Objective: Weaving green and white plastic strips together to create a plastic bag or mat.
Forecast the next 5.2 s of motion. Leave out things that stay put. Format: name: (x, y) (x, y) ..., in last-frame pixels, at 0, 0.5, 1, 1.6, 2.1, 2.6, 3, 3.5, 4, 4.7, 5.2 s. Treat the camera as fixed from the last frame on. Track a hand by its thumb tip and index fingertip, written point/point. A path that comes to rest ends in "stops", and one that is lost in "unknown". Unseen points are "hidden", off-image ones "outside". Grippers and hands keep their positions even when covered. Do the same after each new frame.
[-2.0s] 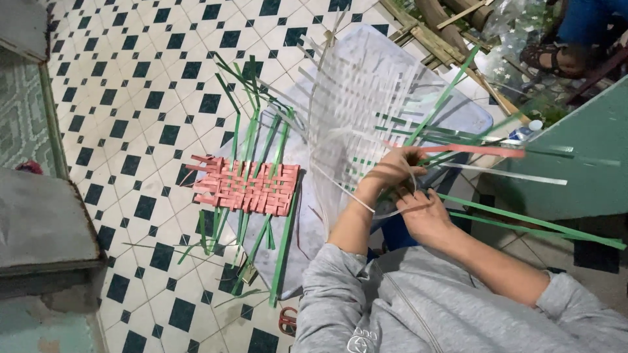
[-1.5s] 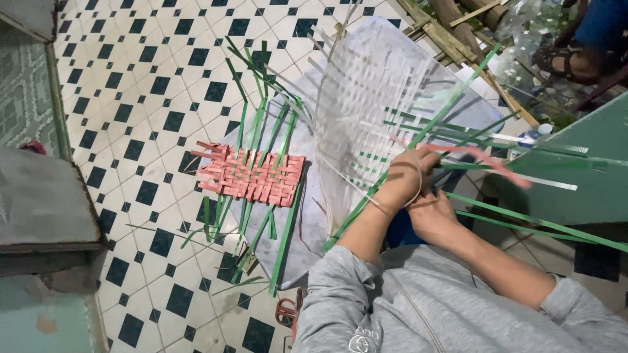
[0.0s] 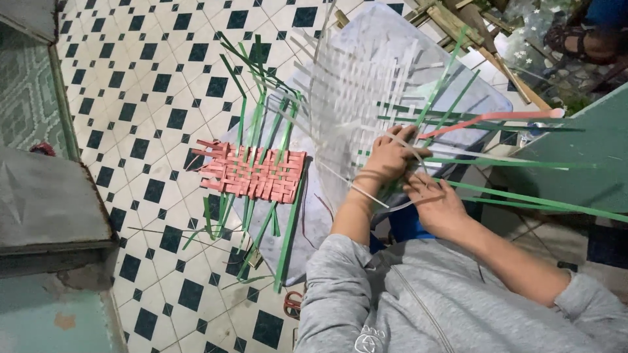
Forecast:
left hand: (410, 156)/(430, 154) (415, 156)/(423, 145) (392, 155)/(388, 141) (400, 170)/(391, 156) (403, 180)/(396, 151) (379, 183)/(383, 176) (398, 195)/(386, 174) (392, 191)/(385, 174) (391, 189)/(383, 171) (411, 173)/(396, 150) (417, 169)/(394, 148)
right hand: (438, 189)/(429, 176) (424, 213)/(409, 190) (417, 220)/(406, 189) (431, 205)/(429, 173) (426, 216)/(423, 192) (424, 210)/(419, 181) (421, 206)/(419, 176) (416, 208)/(413, 174) (413, 203)/(415, 171) (424, 201)/(413, 169) (440, 184)/(438, 164)

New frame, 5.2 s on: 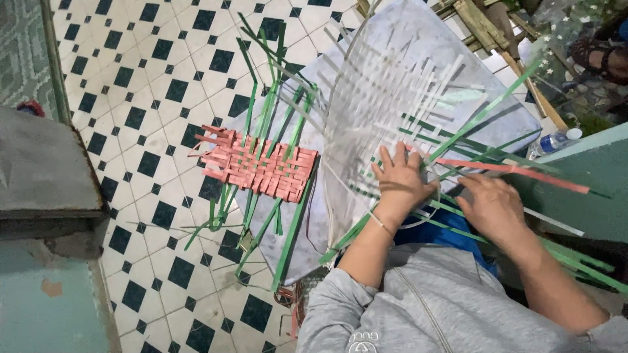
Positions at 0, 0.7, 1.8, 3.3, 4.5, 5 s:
left hand: (437, 184)/(415, 157) (427, 179)/(414, 157) (429, 177)/(416, 153) (427, 172)/(417, 155) (435, 184)/(418, 158) (430, 182)/(417, 158)
right hand: (458, 201)/(458, 179) (457, 200)/(457, 180) (465, 205)/(462, 183) (456, 182)/(455, 176) (452, 186)/(450, 168) (454, 193)/(453, 176)

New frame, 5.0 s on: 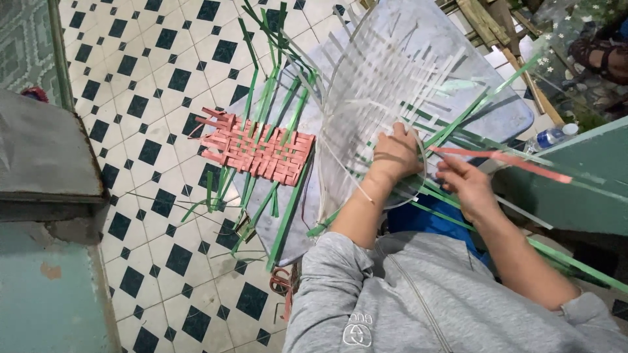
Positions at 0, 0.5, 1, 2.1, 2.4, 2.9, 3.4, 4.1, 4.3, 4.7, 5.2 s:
left hand: (422, 164)/(410, 140) (414, 161)/(408, 140) (403, 187)/(407, 144) (399, 186)/(398, 143) (396, 183)/(387, 145) (368, 172)/(370, 155) (394, 185)/(388, 160) stops
right hand: (445, 175)/(445, 159) (420, 192)/(429, 172) (414, 196)/(426, 175) (412, 198)/(426, 177) (411, 195)/(422, 176) (419, 195)/(431, 178) (420, 204)/(424, 182) (419, 200)/(419, 188) (421, 200)/(418, 189) (422, 201)/(416, 187) (423, 200)/(412, 184)

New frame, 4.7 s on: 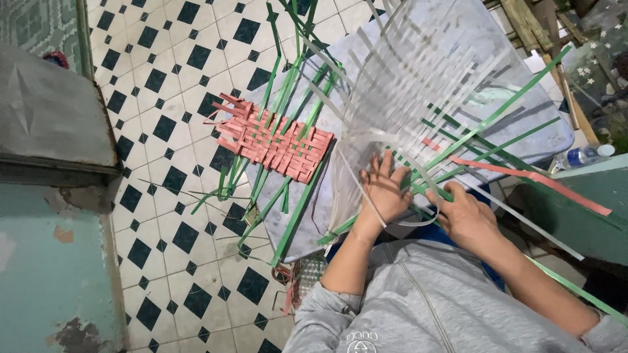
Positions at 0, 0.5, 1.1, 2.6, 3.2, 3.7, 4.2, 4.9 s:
left hand: (409, 196)/(409, 171) (409, 196)/(408, 170) (424, 188)/(411, 161) (410, 183)/(413, 175) (418, 189)/(417, 178) (424, 174)/(429, 166) (413, 172)/(418, 166) (413, 175)/(414, 168)
right hand: (438, 216)/(434, 201) (439, 215)/(430, 197) (442, 218)/(437, 197) (447, 197)/(447, 190) (431, 215)/(427, 207) (427, 230)/(431, 203) stops

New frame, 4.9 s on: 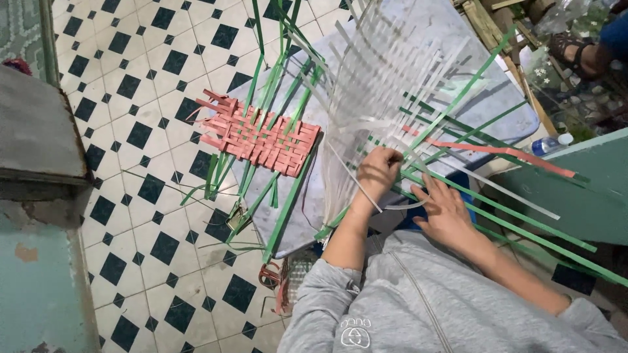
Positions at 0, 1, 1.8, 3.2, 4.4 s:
left hand: (399, 163)/(400, 157) (411, 170)/(407, 165) (421, 166)/(417, 162) (407, 154)/(411, 145) (418, 161)/(414, 155)
right hand: (416, 220)/(413, 188) (423, 205)/(425, 180) (437, 197)/(431, 178) (429, 168)/(431, 178) (427, 168)/(425, 158)

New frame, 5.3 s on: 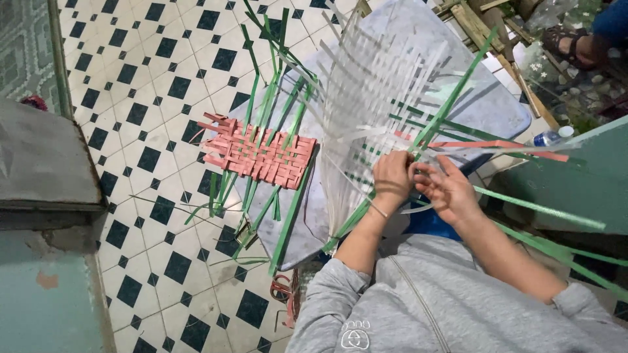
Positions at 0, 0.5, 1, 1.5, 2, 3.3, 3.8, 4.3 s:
left hand: (414, 163)/(410, 159) (419, 166)/(415, 161) (419, 169)/(425, 155) (422, 166)/(423, 147) (422, 178)/(424, 148) (417, 159)/(420, 152) (416, 163)/(420, 150) (420, 158)/(421, 148)
right hand: (432, 174)/(438, 156) (425, 162)/(439, 142) (425, 163)/(433, 143) (433, 155)/(435, 146) (428, 161)/(439, 143) (430, 175)/(439, 154) (427, 194)/(434, 167) (434, 173)/(439, 149)

